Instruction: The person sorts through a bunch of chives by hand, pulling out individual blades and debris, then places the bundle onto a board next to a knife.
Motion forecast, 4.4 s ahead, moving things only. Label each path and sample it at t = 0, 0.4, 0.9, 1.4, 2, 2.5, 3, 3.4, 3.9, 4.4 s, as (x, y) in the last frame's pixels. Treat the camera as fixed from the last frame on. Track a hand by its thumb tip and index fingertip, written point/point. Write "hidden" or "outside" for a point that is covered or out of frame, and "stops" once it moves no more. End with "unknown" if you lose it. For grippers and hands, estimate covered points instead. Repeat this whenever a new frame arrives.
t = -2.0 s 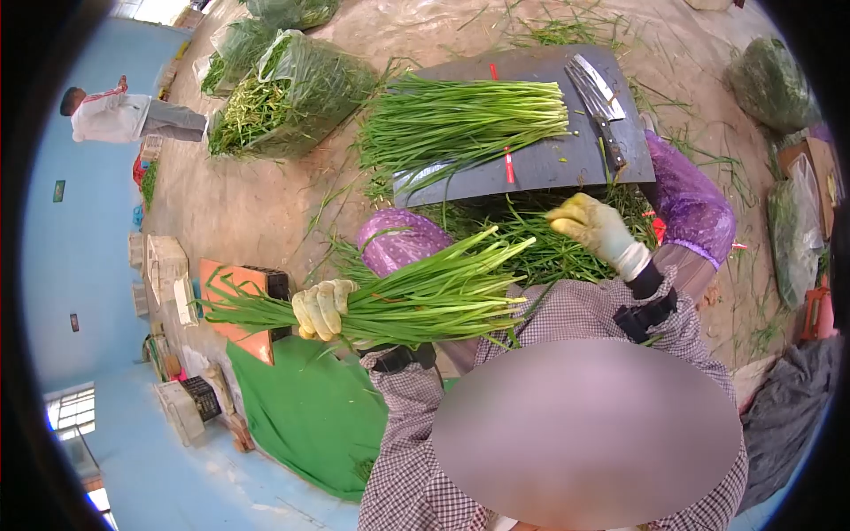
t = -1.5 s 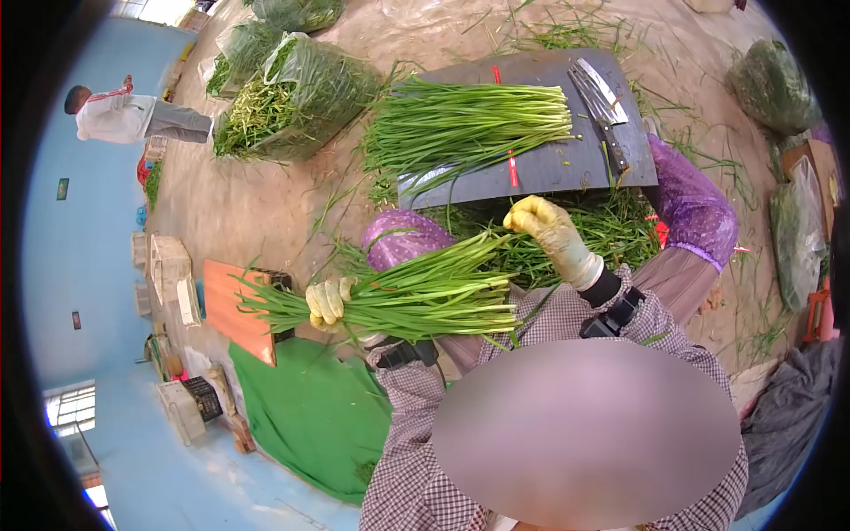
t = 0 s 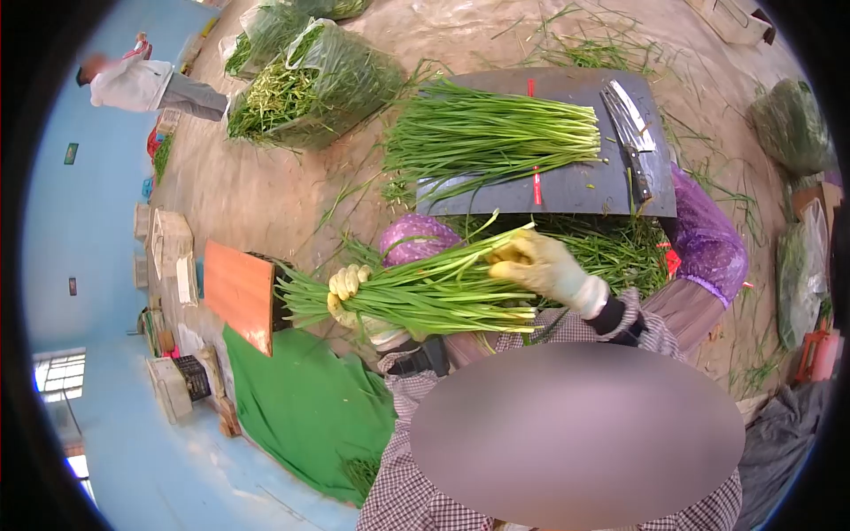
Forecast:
bunch of green chives: (414, 292) (416, 289) (418, 284) (425, 281) stops
left hand: (333, 298)/(341, 299) (334, 296)/(342, 298) (336, 290)/(342, 286) (343, 279)/(350, 279) (338, 279)/(347, 279) (339, 288)/(346, 289) (338, 289)/(346, 290) (340, 285)/(348, 287) (338, 292)/(345, 293) (342, 284)/(350, 286)
right hand: (497, 264)/(498, 255) (544, 212)/(531, 219) (530, 212)/(524, 213) (511, 258)/(512, 242) (508, 235)/(508, 230) (509, 255)/(498, 249) (579, 209)/(572, 216) (557, 256)/(555, 239) (524, 240)/(519, 239) (561, 267)/(555, 252)

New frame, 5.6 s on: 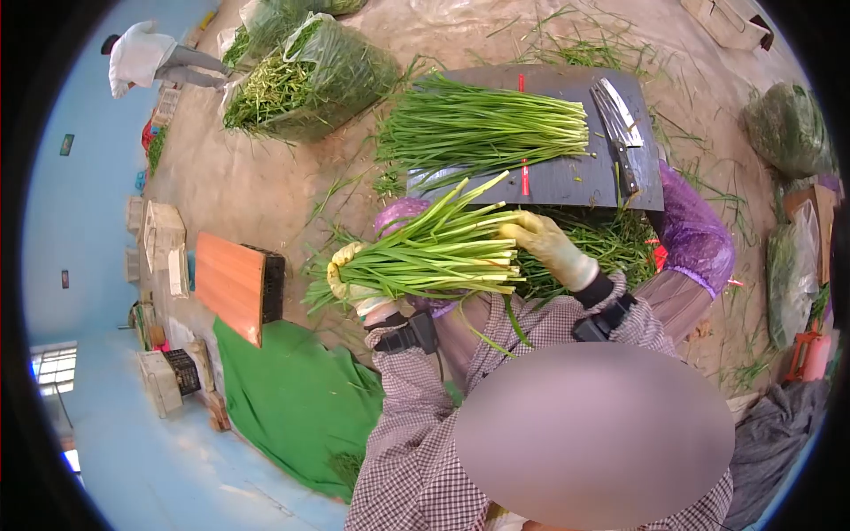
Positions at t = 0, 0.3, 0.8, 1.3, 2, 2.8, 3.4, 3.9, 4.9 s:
bunch of green chives: (412, 260) (409, 263) (404, 259) (407, 251) (397, 259) (410, 253) (402, 241) (382, 250) (389, 240)
left hand: (332, 266)/(339, 266) (325, 272)/(335, 271) (315, 270)/(327, 267) (329, 272)/(337, 266) (321, 270)/(332, 268) (326, 271)/(335, 270) (338, 266)/(342, 259) (315, 265)/(324, 257) (322, 267)/(326, 251)
right hand: (510, 232)/(502, 227) (543, 220)/(539, 222) (492, 249)/(499, 235) (590, 184)/(592, 185) (487, 238)/(494, 232) (616, 263)/(621, 256) (489, 241)/(484, 242) (459, 248)/(464, 240) (455, 257)/(459, 252)

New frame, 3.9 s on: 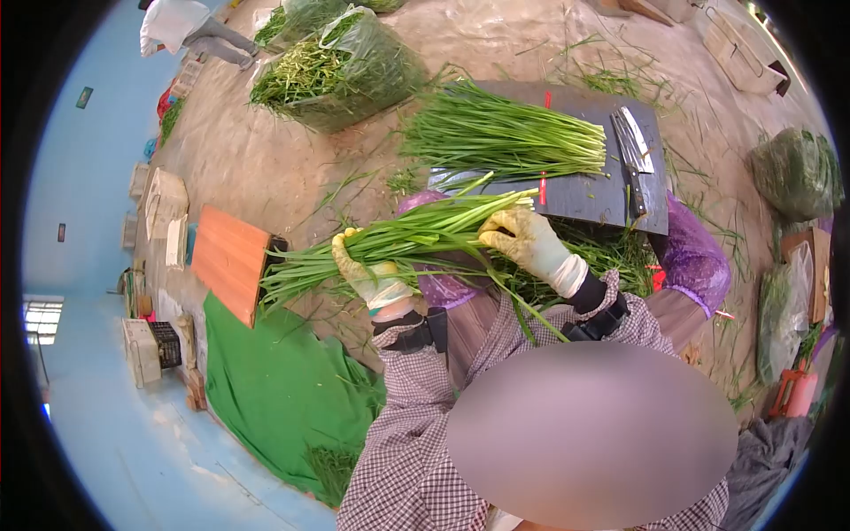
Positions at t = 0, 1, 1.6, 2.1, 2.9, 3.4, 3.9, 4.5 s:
bunch of green chives: (405, 235) (410, 228) (413, 228) (417, 218) (423, 215) (422, 213) (415, 218) (422, 219)
left hand: (336, 241)/(346, 234) (340, 245)/(347, 231) (356, 244)/(349, 239) (372, 240)/(357, 235) (372, 241)/(363, 233) (378, 245)/(370, 234) (374, 244)/(369, 234) (374, 236)/(364, 230)
right hand: (484, 240)/(488, 233) (479, 249)/(481, 245) (533, 232)/(528, 232) (500, 275)/(501, 254) (496, 233)/(489, 235) (571, 278)/(585, 262) (562, 263)/(567, 255) (504, 209)/(500, 194)

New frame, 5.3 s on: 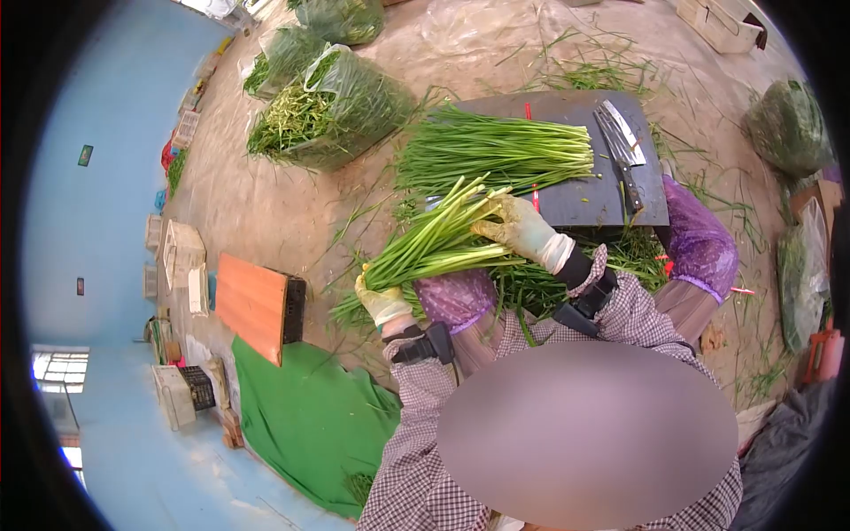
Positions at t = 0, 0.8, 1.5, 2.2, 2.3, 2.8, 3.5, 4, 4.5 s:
bunch of green chives: (422, 246) (424, 242) (426, 247) (423, 249) (427, 245) (426, 249) (424, 248) (406, 253) (412, 247)
left hand: (379, 269)/(371, 262) (362, 269)/(369, 260) (385, 266)/(373, 259) (375, 268)/(375, 261) (368, 266)/(370, 258) (385, 264)/(371, 256) (385, 264)/(372, 258) (353, 274)/(357, 265) (356, 268)/(361, 259)
right hand: (475, 229)/(472, 216) (493, 226)/(484, 217) (491, 204)/(484, 201) (571, 212)/(574, 188) (519, 203)/(519, 174) (505, 196)/(497, 172) (500, 234)/(494, 222) (436, 311)/(441, 308) (448, 237)/(468, 227)

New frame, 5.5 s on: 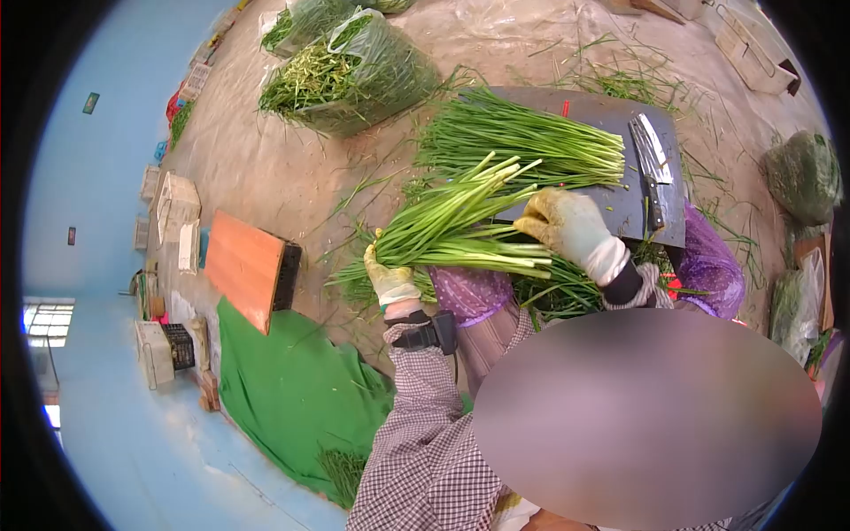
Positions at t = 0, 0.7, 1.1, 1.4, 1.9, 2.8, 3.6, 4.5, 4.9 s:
bunch of green chives: (436, 231) (427, 230) (431, 228) (444, 229) (439, 235) (434, 251) (435, 257) (421, 262) (435, 249)
left hand: (385, 245)/(379, 235) (376, 250)/(380, 239) (411, 249)/(383, 241) (406, 253)/(382, 242) (399, 248)/(378, 237) (380, 244)/(378, 234) (357, 243)/(361, 240) (334, 247)/(348, 243) (362, 219)/(365, 222)
right hand: (516, 220)/(525, 218) (426, 268)/(426, 262) (490, 261)/(493, 254) (522, 186)/(527, 177) (508, 188)/(506, 184) (556, 235)/(552, 228) (523, 259)/(530, 239) (792, 304)/(787, 281) (693, 344)/(701, 345)

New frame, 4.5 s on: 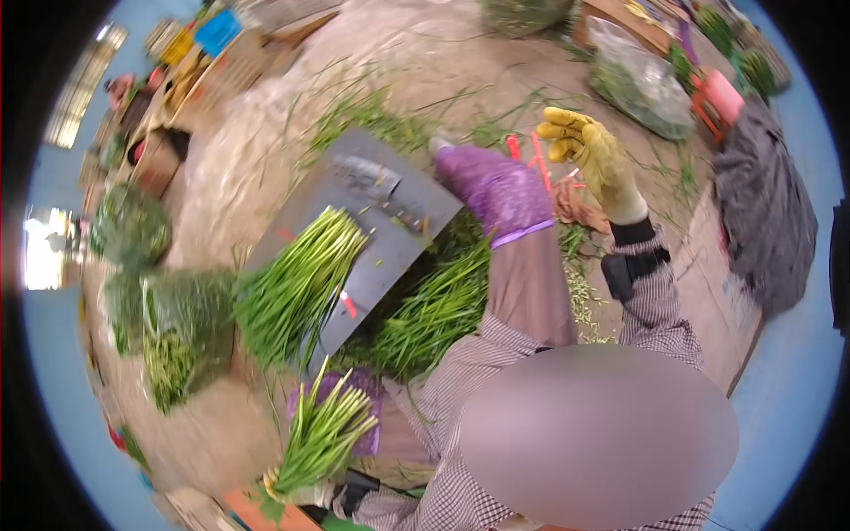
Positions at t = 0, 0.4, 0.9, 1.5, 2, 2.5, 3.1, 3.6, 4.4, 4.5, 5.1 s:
bunch of green chives: (316, 441) (309, 430) (303, 436) (298, 474) (307, 468) (312, 461) (313, 461) (306, 461) (277, 480) stops
brown cloth rag: (579, 206) (579, 206) (586, 191) (300, 431) (345, 385) (358, 375) (361, 407) (351, 396) hidden hidden hidden
left hand: (267, 484)/(270, 475) (256, 461)/(258, 463) (237, 483)/(246, 481) (259, 492)/(264, 488) (263, 493)/(272, 491) (268, 491)/(279, 489) (267, 488)/(278, 487) (262, 489)/(274, 488) (243, 487)/(255, 482) (246, 487)/(254, 480) (250, 491)/(244, 477)
right hand: (575, 139)/(545, 127) (582, 218)/(589, 209) (594, 171)/(598, 155) (331, 448)/(306, 452) (336, 387)/(321, 376) (362, 382)/(348, 375) (379, 391)/(366, 400) (406, 398)/(368, 401) (288, 452)/(281, 443) (289, 443)/(287, 435) (248, 460)/(246, 454)

